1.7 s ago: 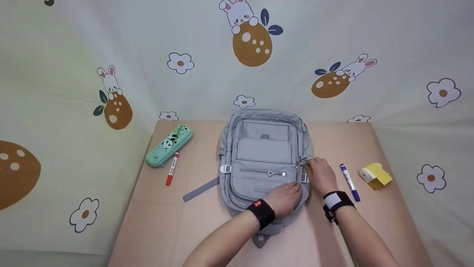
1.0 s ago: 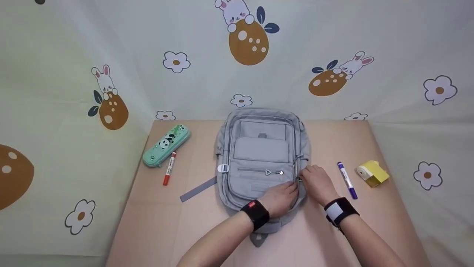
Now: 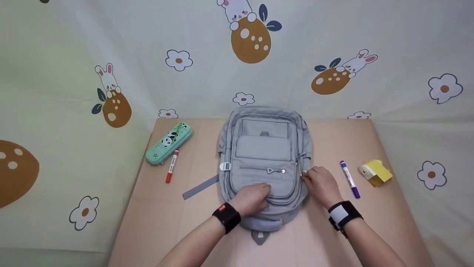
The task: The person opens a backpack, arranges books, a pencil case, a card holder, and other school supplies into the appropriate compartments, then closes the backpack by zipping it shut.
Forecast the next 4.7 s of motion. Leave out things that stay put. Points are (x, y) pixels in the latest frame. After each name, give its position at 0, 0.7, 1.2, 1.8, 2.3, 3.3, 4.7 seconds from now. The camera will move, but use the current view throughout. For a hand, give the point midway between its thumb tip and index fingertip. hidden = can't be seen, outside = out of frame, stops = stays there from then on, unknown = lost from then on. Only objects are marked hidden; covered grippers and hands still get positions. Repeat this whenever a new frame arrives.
left hand: (262, 200) (260, 202) (250, 200) (244, 199) (243, 200) (233, 190) (234, 196)
right hand: (301, 181) (299, 201) (300, 198) (298, 204) (277, 211) (272, 209) (245, 206)

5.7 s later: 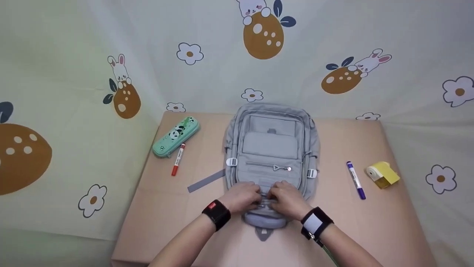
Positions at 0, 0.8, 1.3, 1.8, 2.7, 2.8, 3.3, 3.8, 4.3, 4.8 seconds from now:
left hand: (254, 206) (242, 203) (242, 201) (230, 193) (231, 192) (231, 193) (229, 181) (229, 165) stops
right hand: (266, 204) (260, 201) (261, 200) (261, 200) (247, 199) (246, 198) (246, 196) (247, 197) (239, 194) (238, 190)

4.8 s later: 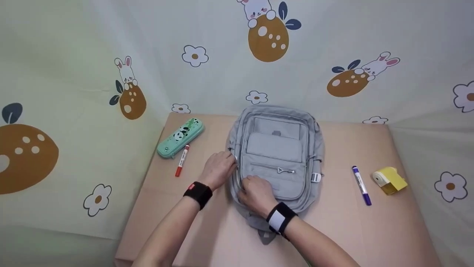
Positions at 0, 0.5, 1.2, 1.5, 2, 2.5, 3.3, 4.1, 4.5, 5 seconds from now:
yellow pencil sharpener: (390, 181) (390, 181) (390, 181) (390, 181) (390, 181) (390, 181) (390, 181) (388, 179) (384, 176) (352, 173)
left hand: (232, 165) (233, 145) (237, 153) (253, 179) (254, 188) (253, 171) (253, 128) stops
right hand: (240, 193) (240, 193) (249, 200) (259, 202) (265, 194) (320, 177) (354, 189) (390, 186) (386, 182) (354, 181)

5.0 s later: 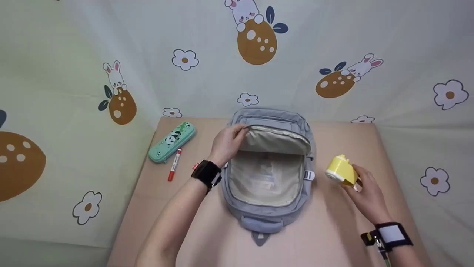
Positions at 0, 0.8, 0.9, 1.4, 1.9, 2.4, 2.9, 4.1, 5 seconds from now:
yellow pencil sharpener: (342, 171) (279, 172) stops
green panda pencil case: (172, 142) (172, 142) (172, 142) (172, 142) (172, 142) (172, 142) (172, 142) (178, 149) (193, 156)
red and white marker: (174, 165) (174, 165) (174, 165) (174, 165) (174, 165) (174, 165) hidden (187, 165) (198, 174)
left hand: (246, 131) (246, 133) (246, 133) (246, 134) (246, 134) (247, 137) (211, 143) (171, 170) (181, 173)
right hand: (345, 179) (282, 176) (281, 175) (285, 174) (302, 147) (284, 144) (286, 145) (285, 151) (286, 153)

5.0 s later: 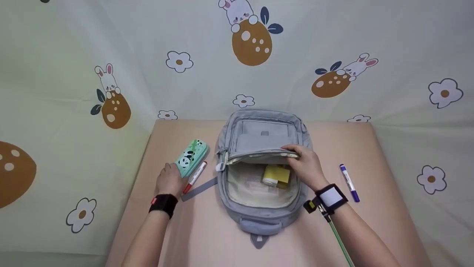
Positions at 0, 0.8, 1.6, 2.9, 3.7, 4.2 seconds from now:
green panda pencil case: (189, 159) (188, 157) (244, 177) (247, 184) hidden hidden
left hand: (178, 176) (173, 175) (230, 190) (226, 177) (244, 210) (243, 204)
right hand: (283, 154) (284, 151) (284, 149) (283, 173) (278, 207) (276, 203)

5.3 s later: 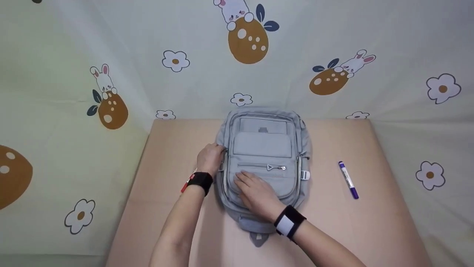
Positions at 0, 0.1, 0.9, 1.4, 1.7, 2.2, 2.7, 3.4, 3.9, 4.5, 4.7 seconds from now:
left hand: (221, 152) (221, 152) (217, 156) (215, 170) (217, 171) (217, 171) (218, 173) (221, 193) (221, 196) (221, 199) (225, 207)
right hand: (235, 189) (233, 189) (235, 189) (235, 189) (235, 189) (236, 199) (249, 200) (249, 199) (260, 198) (274, 196) (274, 196)

